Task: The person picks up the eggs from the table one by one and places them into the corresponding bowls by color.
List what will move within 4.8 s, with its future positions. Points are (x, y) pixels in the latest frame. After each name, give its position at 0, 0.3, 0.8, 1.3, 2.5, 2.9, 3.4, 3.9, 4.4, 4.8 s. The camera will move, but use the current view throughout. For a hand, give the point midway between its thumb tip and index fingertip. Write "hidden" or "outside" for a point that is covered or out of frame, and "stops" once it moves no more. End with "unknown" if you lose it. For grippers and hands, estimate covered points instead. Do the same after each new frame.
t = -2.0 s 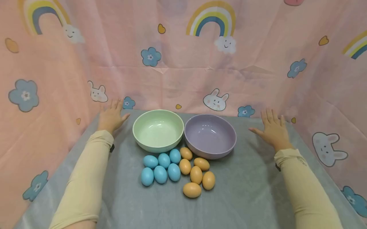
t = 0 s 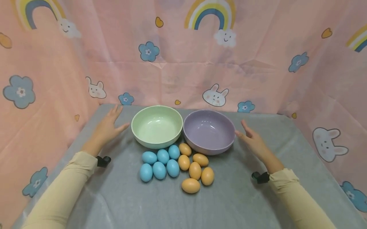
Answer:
blue egg: (149, 158) (149, 158) (149, 158) (149, 158) (149, 158) (149, 158) (149, 158) (149, 158) (147, 154) (148, 144)
left hand: (132, 115) (131, 119) (132, 127) (137, 139) (150, 150) (153, 153) (156, 154) (157, 155) (154, 151) (155, 141)
right hand: (243, 125) (243, 127) (242, 131) (240, 133) (237, 136) stops

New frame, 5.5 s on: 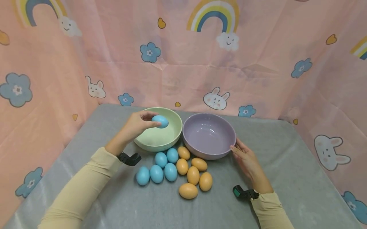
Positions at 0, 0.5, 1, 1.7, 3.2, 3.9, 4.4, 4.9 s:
blue egg: (160, 122) (162, 126) (162, 132) stops
left hand: (166, 120) (169, 123) (170, 129) (170, 131) (152, 133) (146, 153) (148, 163) (149, 170)

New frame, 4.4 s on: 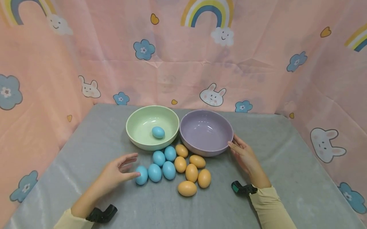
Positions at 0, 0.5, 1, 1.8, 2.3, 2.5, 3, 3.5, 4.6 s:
blue egg: (141, 175) (141, 175) (141, 174) (141, 174) (139, 167) (141, 159) (148, 139) (154, 127) (163, 118)
left hand: (146, 163) (147, 169) (148, 173) (148, 173) (147, 165) (147, 157) (154, 138) (160, 126) (170, 115)

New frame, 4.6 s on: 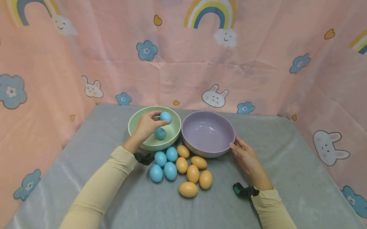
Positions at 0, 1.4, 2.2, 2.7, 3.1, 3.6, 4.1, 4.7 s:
blue egg: (165, 118) (164, 124) (162, 127) stops
left hand: (172, 116) (171, 122) (170, 124) (170, 127) (170, 122) (169, 126) (165, 138) (163, 153)

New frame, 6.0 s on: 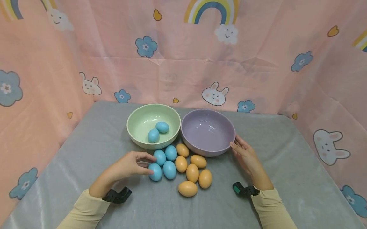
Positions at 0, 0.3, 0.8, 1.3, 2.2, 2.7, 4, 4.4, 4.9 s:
blue egg: (155, 172) (155, 172) (155, 172) (154, 172) (153, 148) (156, 129) (154, 122) (154, 124) (155, 127)
left hand: (161, 165) (161, 167) (160, 169) (161, 171) (159, 146) (162, 128) (160, 119) (160, 121) (162, 125)

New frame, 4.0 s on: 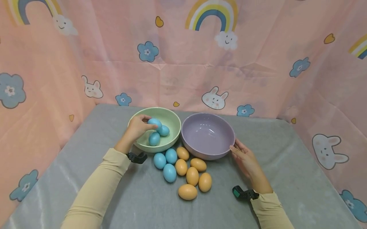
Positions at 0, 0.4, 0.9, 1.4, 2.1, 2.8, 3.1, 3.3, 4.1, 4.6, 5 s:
blue egg: (154, 125) (154, 127) (156, 130) stops
left hand: (161, 122) (161, 124) (162, 128) (162, 132) (162, 127) (170, 150) (174, 159) (175, 161) (178, 169) (179, 171) (179, 174)

